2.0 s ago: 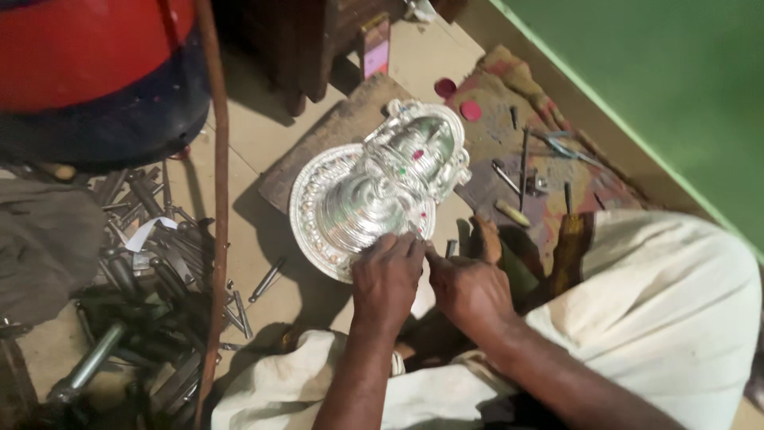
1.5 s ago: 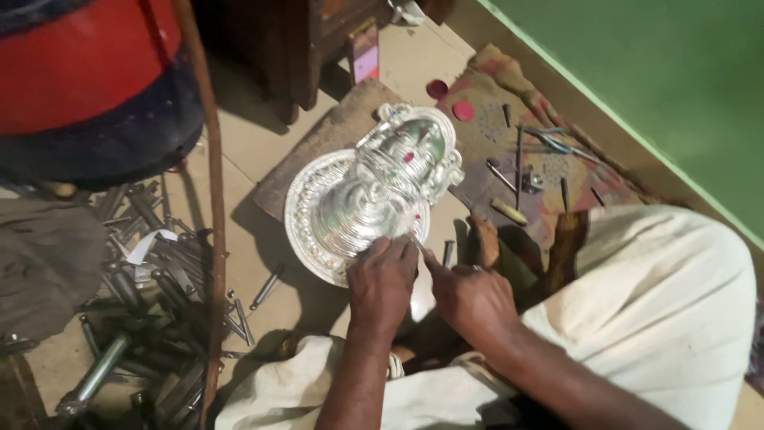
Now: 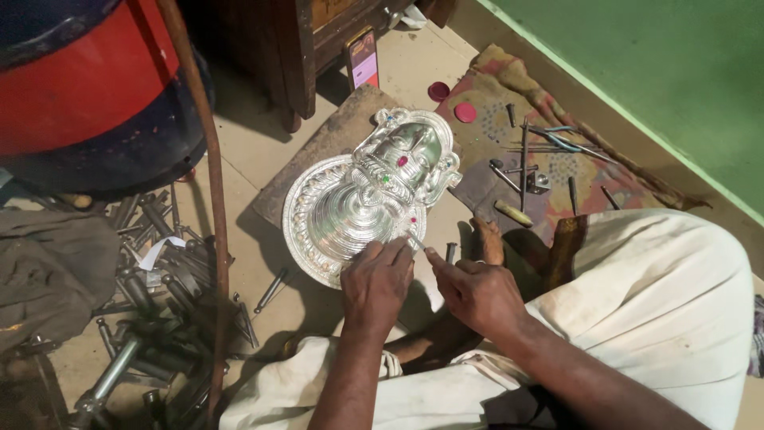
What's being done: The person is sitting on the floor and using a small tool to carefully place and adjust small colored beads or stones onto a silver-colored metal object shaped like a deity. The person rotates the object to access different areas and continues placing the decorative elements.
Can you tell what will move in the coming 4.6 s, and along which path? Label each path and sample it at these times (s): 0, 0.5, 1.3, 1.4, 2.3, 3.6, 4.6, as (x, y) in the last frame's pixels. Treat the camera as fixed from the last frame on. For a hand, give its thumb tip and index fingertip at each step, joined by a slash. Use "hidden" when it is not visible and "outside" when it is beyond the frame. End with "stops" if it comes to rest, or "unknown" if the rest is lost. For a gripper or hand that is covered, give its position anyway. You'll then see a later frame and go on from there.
thin flat metal file: (418, 244) (408, 240) (408, 244) (407, 247) (403, 239) (405, 238) (392, 234)
left hand: (411, 265)/(409, 246) (401, 261)/(406, 247) (403, 259)/(402, 248) (403, 264)/(405, 252) (401, 263)/(402, 250) (392, 260)/(390, 248) (393, 258)/(389, 246)
right hand: (442, 279)/(428, 250) (448, 279)/(418, 247) (450, 285)/(424, 256) (450, 284)/(422, 253) (443, 270)/(416, 246) (443, 267)/(415, 248) (444, 259)/(415, 244)

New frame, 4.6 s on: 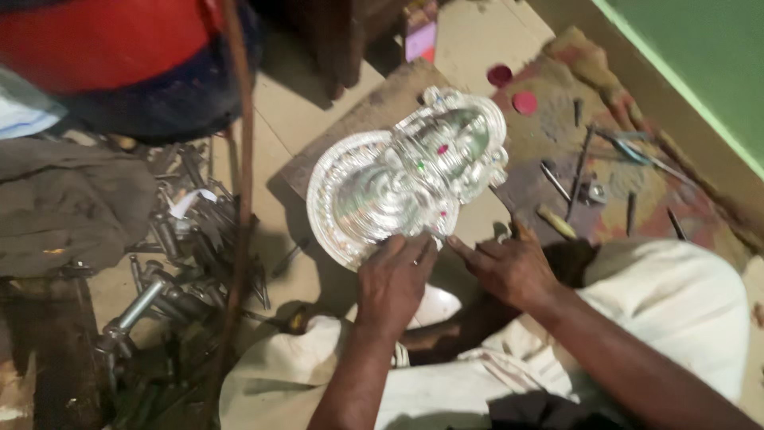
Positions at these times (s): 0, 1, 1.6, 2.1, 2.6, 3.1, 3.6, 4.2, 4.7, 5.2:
silver deity face ornament: (405, 182) (405, 182) (405, 182) (405, 182) (405, 182) (407, 184) (387, 193) (395, 189) stops
thin flat metal file: (443, 239) (445, 242) (515, 242) (545, 250) (566, 161) (507, 192) (507, 192) (492, 199) (498, 204) (556, 165)
short dark metal punch: (481, 256) (481, 256) (481, 256) (481, 256) (481, 256) (471, 253) (454, 248) (461, 261) stops
left hand: (431, 253)/(429, 240) (423, 261)/(432, 245) (427, 265)/(433, 249) (427, 279)/(417, 252) (356, 261)/(291, 247) (398, 252)/(310, 232) (412, 245)/(319, 226) (375, 236)/(277, 202) (419, 251)/(368, 207) (437, 243)/(428, 229)
right hand: (483, 261)/(457, 241) (476, 269)/(453, 243) (531, 269)/(526, 239) (556, 285)/(546, 252) (520, 219)/(500, 215) (497, 249)/(493, 243) (468, 258)/(473, 246) (512, 202)/(511, 201) (511, 209)/(513, 206) (569, 208)/(558, 198)

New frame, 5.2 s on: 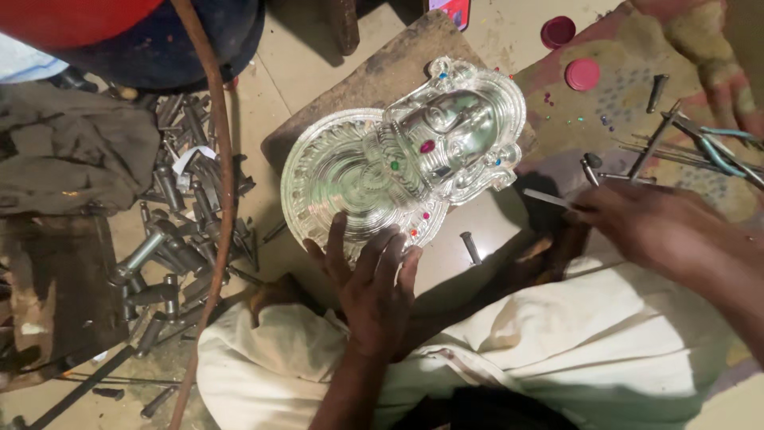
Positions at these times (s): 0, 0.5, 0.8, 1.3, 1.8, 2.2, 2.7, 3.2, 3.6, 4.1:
thin flat metal file: (554, 201) (460, 243) (443, 245) (443, 251) (444, 258) (442, 252) (447, 248) (434, 259) stops
right hand: (594, 225)/(585, 209) (466, 273)/(453, 250) (456, 273)/(440, 251) (458, 283)/(448, 271) (462, 279)/(449, 263) (463, 285)/(450, 266) (464, 277)/(453, 250) (449, 273)/(436, 251) (449, 263)/(437, 242) (452, 255)/(439, 244)

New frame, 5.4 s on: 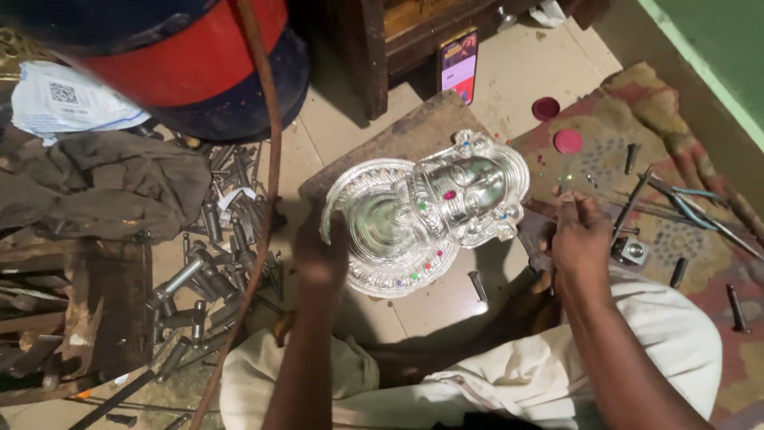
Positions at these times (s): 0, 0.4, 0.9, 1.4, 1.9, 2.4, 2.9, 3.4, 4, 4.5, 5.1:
silver deity face ornament: (423, 215) (419, 218) (386, 208) (388, 200) (402, 201) stops
thin flat metal file: (560, 197) (527, 206) (454, 113) (465, 125) (461, 241) (458, 258) (453, 269) (460, 256) (454, 268) (453, 247) (469, 262)
left hand: (339, 218)/(328, 201) (328, 251)/(325, 231) (351, 296)/(316, 273) (352, 294)/(298, 258) (445, 243)/(442, 230) (450, 245)/(449, 247) (455, 249)/(454, 248) (446, 262)/(441, 262) (448, 245)/(447, 247) (438, 246)/(437, 250) (438, 241)/(438, 237)
right hand: (564, 195)/(552, 194) (535, 205)/(527, 199) (459, 134)/(460, 137) (468, 141)/(463, 143) (472, 266)/(467, 244) (470, 281)/(460, 258) (472, 288)/(465, 286) (474, 284)/(462, 275) (473, 282)/(461, 261) (475, 265)/(456, 246) (487, 272)/(469, 257)

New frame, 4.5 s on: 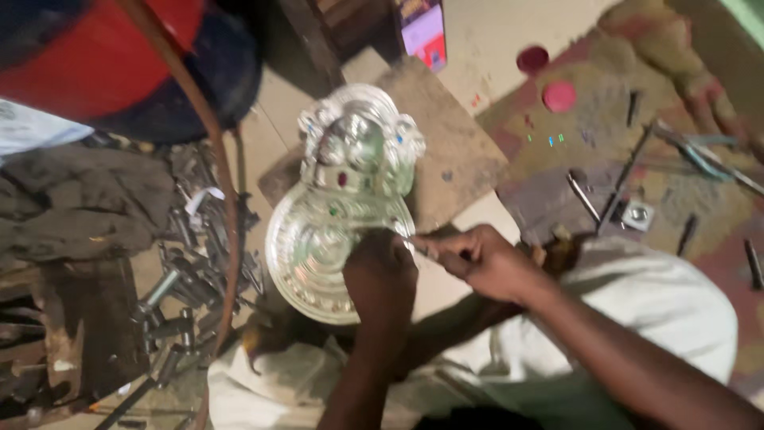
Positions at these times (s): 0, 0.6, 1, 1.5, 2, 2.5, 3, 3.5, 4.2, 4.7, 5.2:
thin flat metal file: (415, 244) (433, 258) (413, 241) (412, 248) (418, 265) (411, 250) (409, 248) (413, 255) (417, 262) (578, 206) (536, 158)
left hand: (397, 246)/(396, 251) (395, 242)/(396, 237) (391, 239)/(395, 233) (397, 240)/(393, 218) (400, 234)/(395, 216) (392, 242)/(387, 220) (399, 240)/(389, 217) (406, 248)/(391, 221) (398, 242)/(392, 222) (341, 286)/(325, 266) (307, 287)/(255, 276)
right hand: (440, 260)/(418, 242) (452, 268)/(434, 252) (429, 265)/(421, 241) (429, 271)/(421, 249) (433, 274)/(421, 261) (429, 270)/(420, 250) (431, 271)/(419, 248) (433, 278)/(421, 262) (433, 273)/(421, 252) (592, 200)/(580, 181) (511, 235)/(507, 225)

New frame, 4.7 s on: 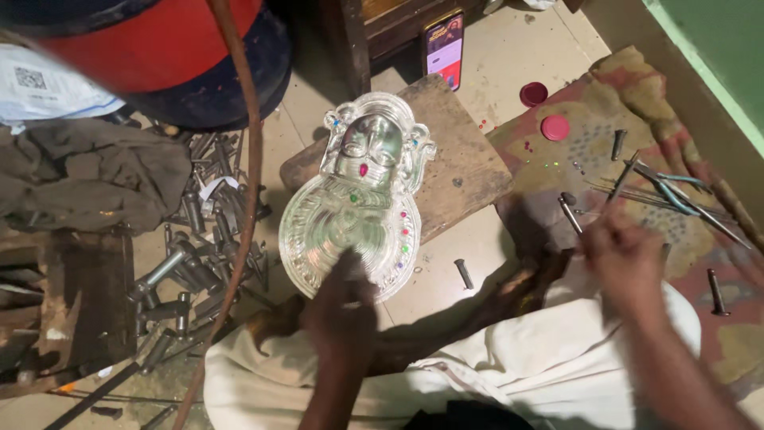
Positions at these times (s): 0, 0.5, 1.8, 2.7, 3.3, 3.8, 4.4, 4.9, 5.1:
silver deity face ornament: (357, 197) (357, 197) (357, 197) (357, 197) (357, 197) (347, 198) (386, 197) (387, 173) (386, 173)
thin flat metal file: (585, 221) (551, 177) (551, 177) (551, 177) (551, 177) hidden hidden hidden hidden
short dark metal punch: (463, 274) (463, 274) (413, 207) (402, 212) (404, 208) (409, 82) (511, 126) (495, 159) (394, 213)
left hand: (362, 272)/(350, 250) (328, 271)/(279, 253) (414, 252)/(399, 208) (388, 220)/(395, 206) (391, 229)/(393, 204) (411, 289)/(326, 243) (264, 208)/(252, 198) (354, 241)/(259, 242) (386, 244)/(299, 250)
right hand: (593, 221)/(582, 205) (508, 254)/(505, 244) (422, 209)/(427, 198) (408, 219)/(410, 209) (414, 213)/(415, 205) (422, 50)/(421, 54) (528, 111)/(500, 121) (519, 150)/(518, 140) (406, 208)/(395, 189)

